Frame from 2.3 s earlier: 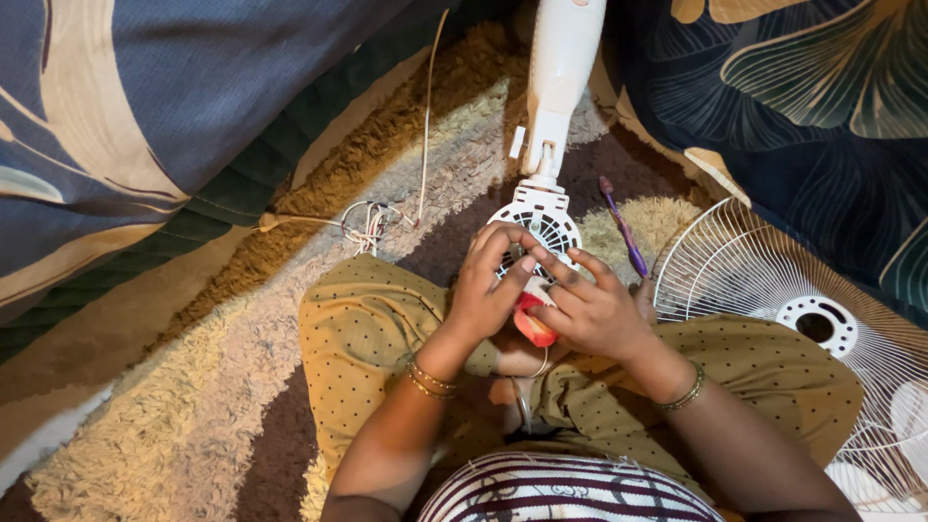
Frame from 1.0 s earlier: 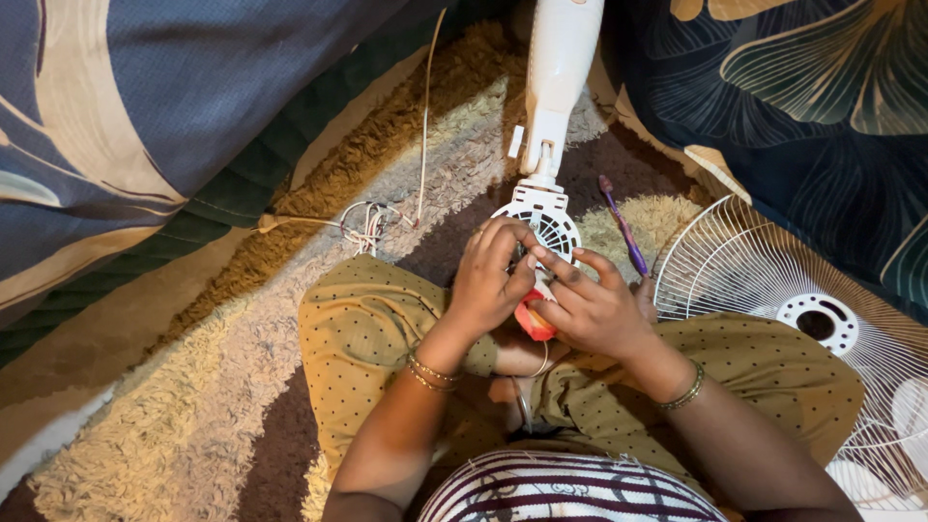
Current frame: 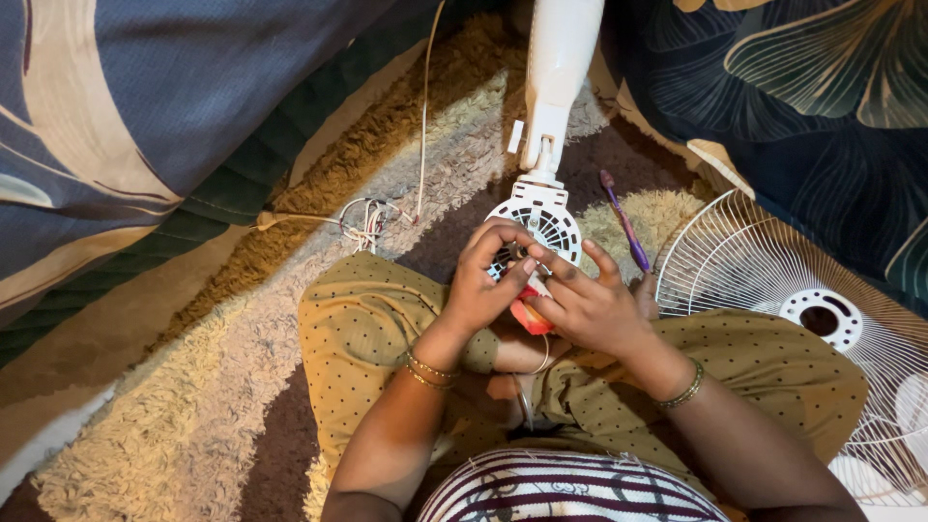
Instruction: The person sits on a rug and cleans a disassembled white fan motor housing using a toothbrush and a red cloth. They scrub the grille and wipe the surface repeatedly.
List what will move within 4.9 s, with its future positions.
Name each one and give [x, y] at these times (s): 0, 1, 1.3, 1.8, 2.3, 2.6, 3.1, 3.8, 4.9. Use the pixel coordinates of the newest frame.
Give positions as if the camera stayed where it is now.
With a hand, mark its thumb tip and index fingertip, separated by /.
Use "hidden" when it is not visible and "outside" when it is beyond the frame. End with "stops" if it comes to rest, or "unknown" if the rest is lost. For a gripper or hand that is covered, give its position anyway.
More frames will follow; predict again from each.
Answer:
red and white cloth: [531, 306] [529, 306] [529, 309] [526, 310] [527, 310] [527, 310] [526, 310] [560, 264] [537, 294]
left hand: [531, 261]/[525, 245] [529, 260]/[526, 247] [527, 262]/[522, 245] [527, 257]/[522, 246] [528, 254]/[522, 248] [526, 256]/[522, 246] [524, 255]/[523, 248] [507, 234]/[490, 196] [504, 229]/[494, 204]
right hand: [538, 293]/[541, 296] [537, 295]/[539, 298] [537, 295]/[540, 298] [535, 296]/[545, 302] [534, 300]/[539, 301] [535, 302]/[536, 300] [534, 301]/[535, 300] [561, 268]/[572, 249] [544, 298]/[553, 270]

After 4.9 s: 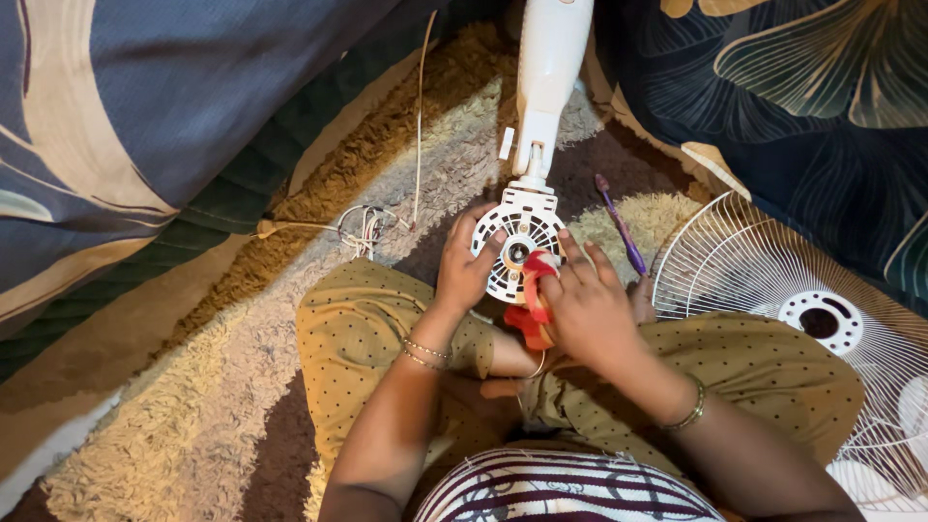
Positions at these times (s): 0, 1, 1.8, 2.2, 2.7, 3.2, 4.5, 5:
red and white cloth: [535, 297] [516, 319] [515, 322] [518, 318] [520, 322] [523, 324] [559, 250] [563, 313]
left hand: [502, 233]/[492, 209] [507, 249]/[514, 221] [524, 264]/[529, 249] [524, 263]/[528, 252] [523, 263]/[527, 251] [525, 259]/[526, 248] [498, 218]/[496, 191] [493, 223]/[504, 204]
right hand: [543, 301]/[551, 273] [518, 319]/[537, 315] [527, 317]/[545, 320] [527, 315]/[541, 318] [523, 329]/[534, 318] [529, 325]/[538, 318] [576, 253]/[571, 238] [576, 300]/[562, 281]

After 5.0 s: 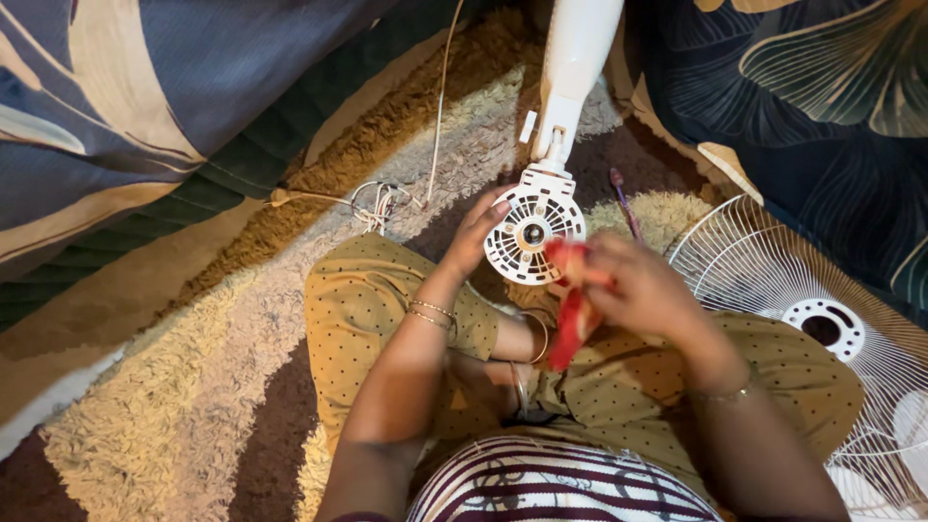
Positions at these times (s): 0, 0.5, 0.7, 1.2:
red and white cloth: [570, 296] [551, 247] [561, 258] [563, 252]
right hand: [583, 283]/[571, 264] [561, 230]/[559, 216] [572, 254]/[574, 244] [571, 255]/[574, 234]

